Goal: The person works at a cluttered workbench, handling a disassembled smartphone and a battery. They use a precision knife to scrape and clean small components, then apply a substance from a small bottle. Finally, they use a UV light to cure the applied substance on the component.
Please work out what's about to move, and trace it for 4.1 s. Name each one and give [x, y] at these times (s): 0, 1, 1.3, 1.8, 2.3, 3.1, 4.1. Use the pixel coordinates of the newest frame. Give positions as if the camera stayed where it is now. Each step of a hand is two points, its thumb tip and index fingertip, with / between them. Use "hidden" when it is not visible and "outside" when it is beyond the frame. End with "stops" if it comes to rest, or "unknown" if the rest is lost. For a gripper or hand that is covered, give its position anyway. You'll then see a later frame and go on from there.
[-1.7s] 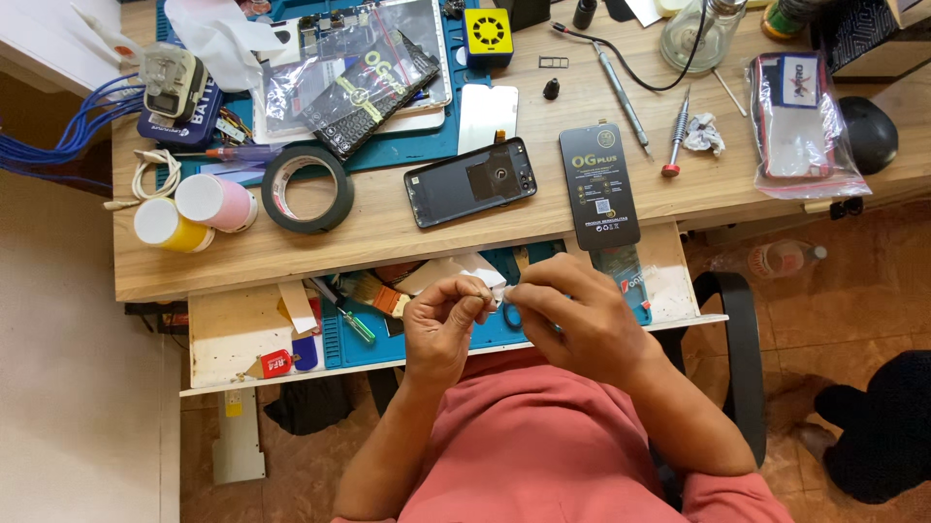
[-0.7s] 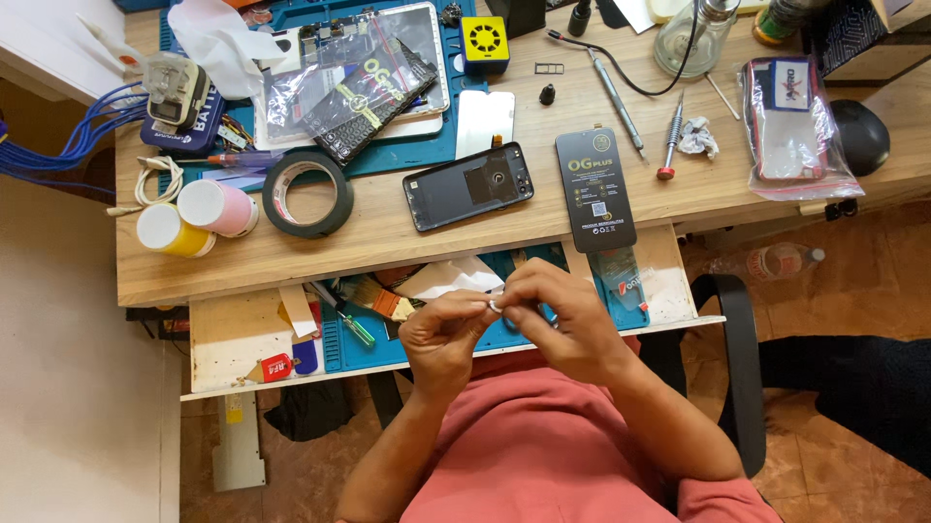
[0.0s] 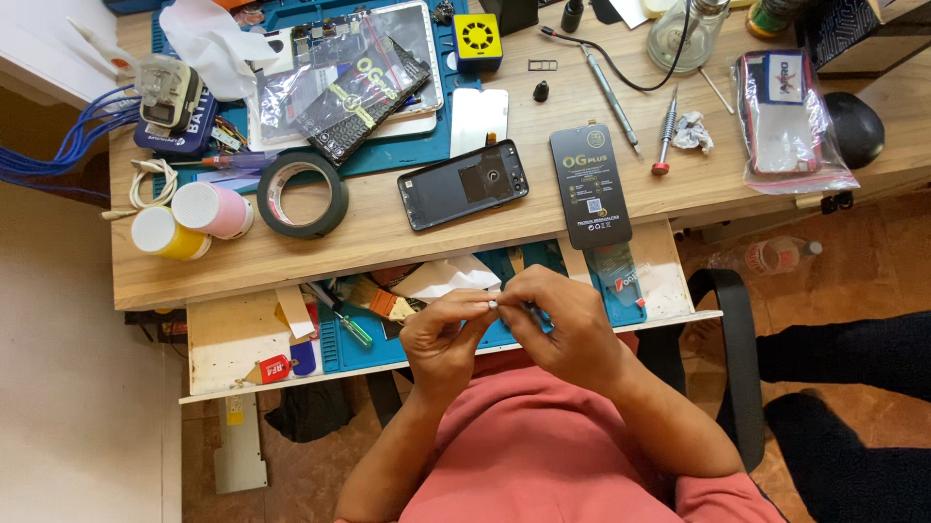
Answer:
tiny phone component: [490, 302] [500, 301] [499, 297] [497, 297] [478, 295] [487, 308] [520, 303]
small white tissue scrap: [495, 304] [502, 299] [501, 296] [497, 295] [533, 276] hidden hidden
left hand: [500, 312]/[488, 312] [505, 308]/[491, 307] [504, 306]/[493, 305] [502, 303]/[491, 302] [483, 300]/[474, 296] [474, 302]/[473, 299] [514, 306]/[512, 304]
right hand: [505, 302]/[497, 306] [513, 297]/[509, 305] [512, 294]/[510, 304] [510, 291]/[509, 301] [539, 282]/[537, 271] [497, 311]/[493, 305] [529, 302]/[524, 314]

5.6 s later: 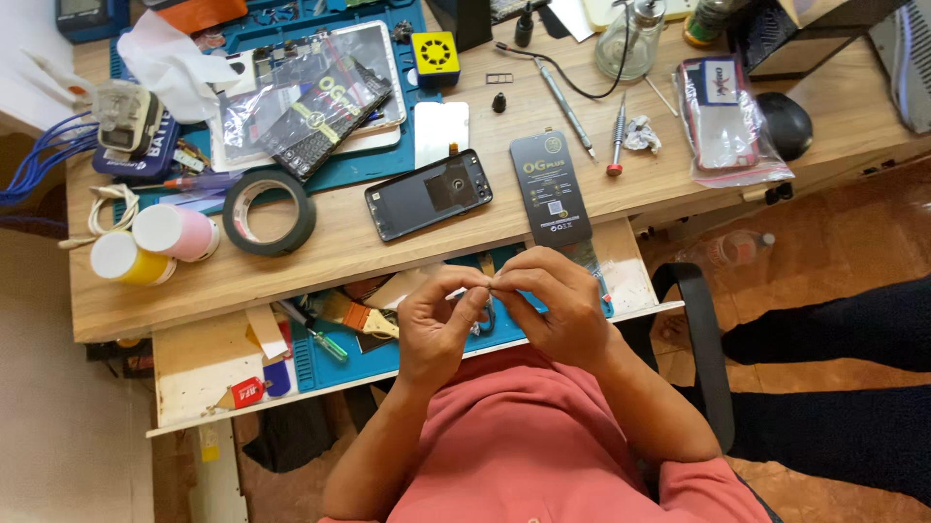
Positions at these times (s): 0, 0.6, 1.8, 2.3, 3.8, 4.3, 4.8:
tiny phone component: [490, 286] [441, 215] [432, 169] [410, 119] [425, 116] stops
silver precision knife: [566, 108] [561, 102] [579, 62] [547, 86] [504, 121] [499, 135] [493, 135]
left hand: [483, 288]/[487, 280] [434, 212]/[439, 215] [430, 173]/[423, 173] [409, 121]/[402, 121] [425, 120]/[415, 116] [424, 109]/[419, 111] [425, 111]/[420, 113]
right hand: [496, 282]/[492, 285] [563, 98]/[568, 81] [565, 59]/[556, 64] [527, 83]/[521, 81] [491, 115]/[484, 104] [489, 122]/[475, 113] [484, 123]/[466, 113]

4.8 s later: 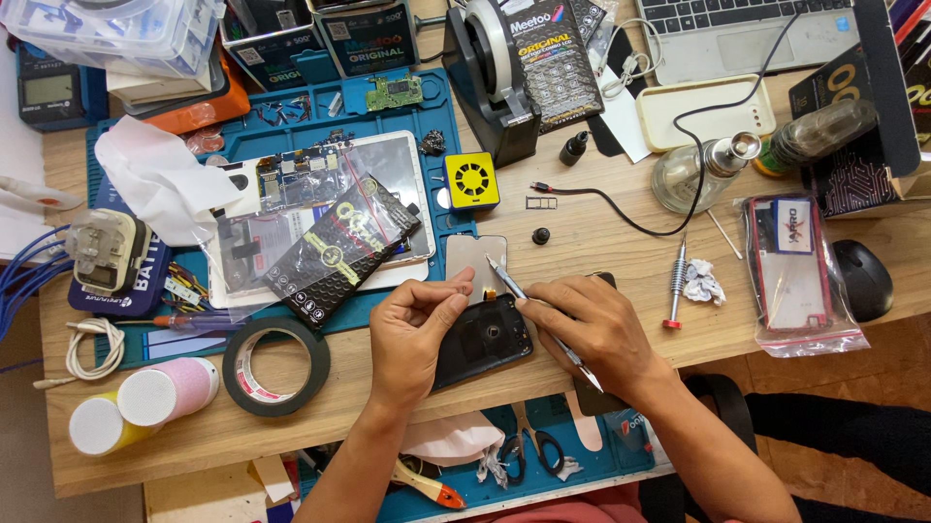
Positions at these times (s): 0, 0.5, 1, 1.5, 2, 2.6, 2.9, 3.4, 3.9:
tiny phone component: [465, 292] [476, 307] [506, 324] [509, 338] [513, 358] [520, 369] stops
silver precision knife: [548, 327] [574, 325] [638, 282] [642, 291] [681, 379] [681, 404] stops
left hand: [469, 295]/[462, 296] [475, 306]/[468, 306] [504, 331]/[498, 326] [508, 344]/[503, 341] [514, 368]/[508, 358] [517, 379]/[510, 369] stops
right hand: [538, 311]/[519, 308] [557, 321]/[550, 313] [628, 290]/[607, 273] [632, 293]/[613, 291] [646, 387]/[642, 365] [634, 406]/[637, 387] [631, 408]/[635, 388] stops

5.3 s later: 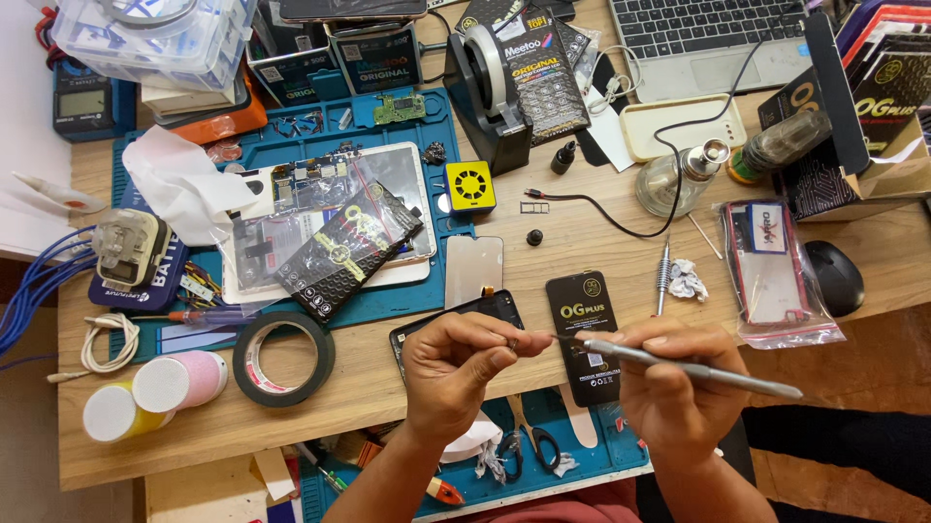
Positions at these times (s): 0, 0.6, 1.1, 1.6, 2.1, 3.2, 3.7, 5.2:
tiny phone component: [512, 344] [513, 368] [473, 370] [417, 406] [429, 417] hidden hidden hidden
silver precision knife: [689, 369] [632, 266] [646, 298] [670, 350] [714, 448] stops
yellow and blue UV lamp: [470, 187] [470, 187] [470, 187] [457, 202] [493, 282] [589, 479] [582, 457] [570, 455]
left hand: [511, 355]/[504, 345] [510, 381]/[504, 370] [474, 379]/[470, 372] [416, 412]/[413, 407] [429, 428]/[424, 421] [544, 429]/[537, 421] [552, 438]/[546, 427] [547, 429]/[545, 413]
right hand: [672, 368]/[662, 348] [627, 296]/[646, 285] [579, 262]/[589, 253] [479, 209]/[437, 171] [506, 307]/[468, 233] [599, 522]/[523, 415] [598, 479]/[524, 392] [607, 488]/[509, 372]

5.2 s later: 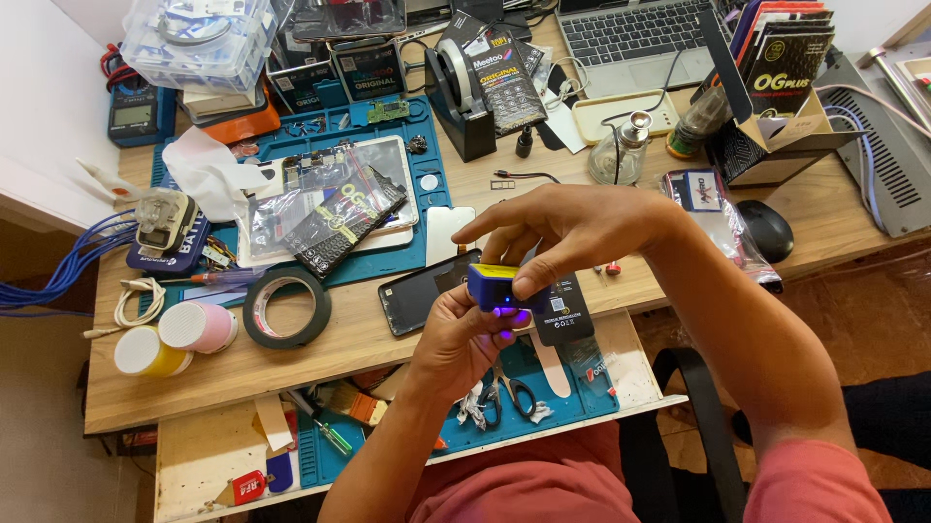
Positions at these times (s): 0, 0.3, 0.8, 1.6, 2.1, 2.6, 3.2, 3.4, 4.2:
yellow and blue UV lamp: [499, 285] [505, 292] [508, 286] [511, 278] [512, 278] [516, 275] [518, 277] [517, 274] [514, 271]
left hand: [497, 308]/[497, 299] [501, 313]/[505, 296] [501, 309]/[507, 294] [503, 299]/[506, 288] [502, 298]/[506, 286] [504, 296]/[510, 285] [506, 296]/[510, 288] [505, 297]/[507, 288] [503, 292]/[503, 284]
right hand: [520, 291]/[457, 242] [535, 306]/[454, 242] [528, 294]/[456, 235] [525, 287]/[460, 229] [526, 286]/[462, 228] [527, 283]/[463, 226] [533, 289]/[463, 232] [529, 280]/[465, 227] [526, 278]/[467, 223]

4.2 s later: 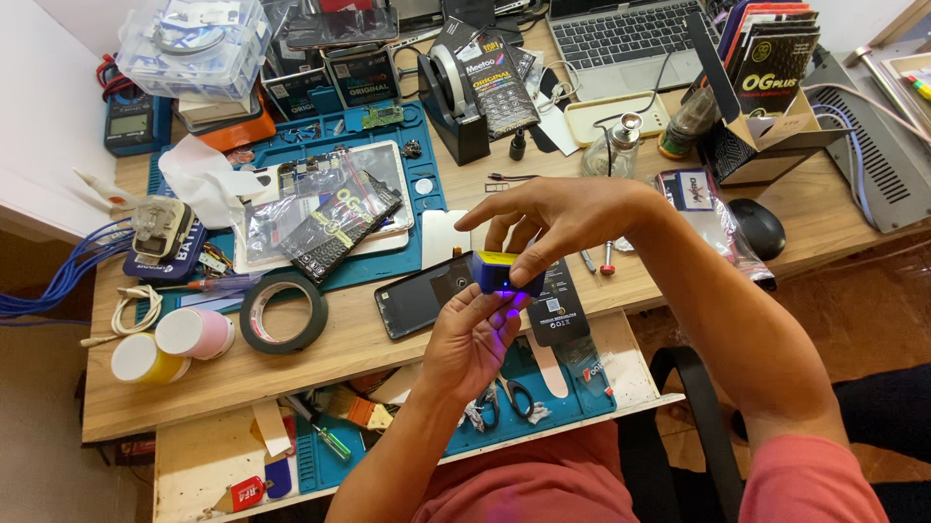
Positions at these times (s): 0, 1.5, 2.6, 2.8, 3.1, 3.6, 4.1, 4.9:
tiny phone component: hidden [491, 287] [480, 318] [495, 332] [503, 337] [516, 337] stops
yellow and blue UV lamp: [506, 272] [488, 209] [543, 176] stops
left hand: [497, 293]/[497, 286] [484, 292]/[488, 287] [477, 319]/[477, 320] [491, 337]/[489, 338] [503, 345]/[502, 346] [513, 344]/[512, 344] stops
right hand: [518, 279]/[460, 226] [502, 226]/[465, 185] [501, 257]/[493, 248] [506, 326]/[506, 336] [518, 351]/[516, 361] [522, 343]/[521, 356] [530, 341]/[522, 356] [534, 339]/[520, 330]

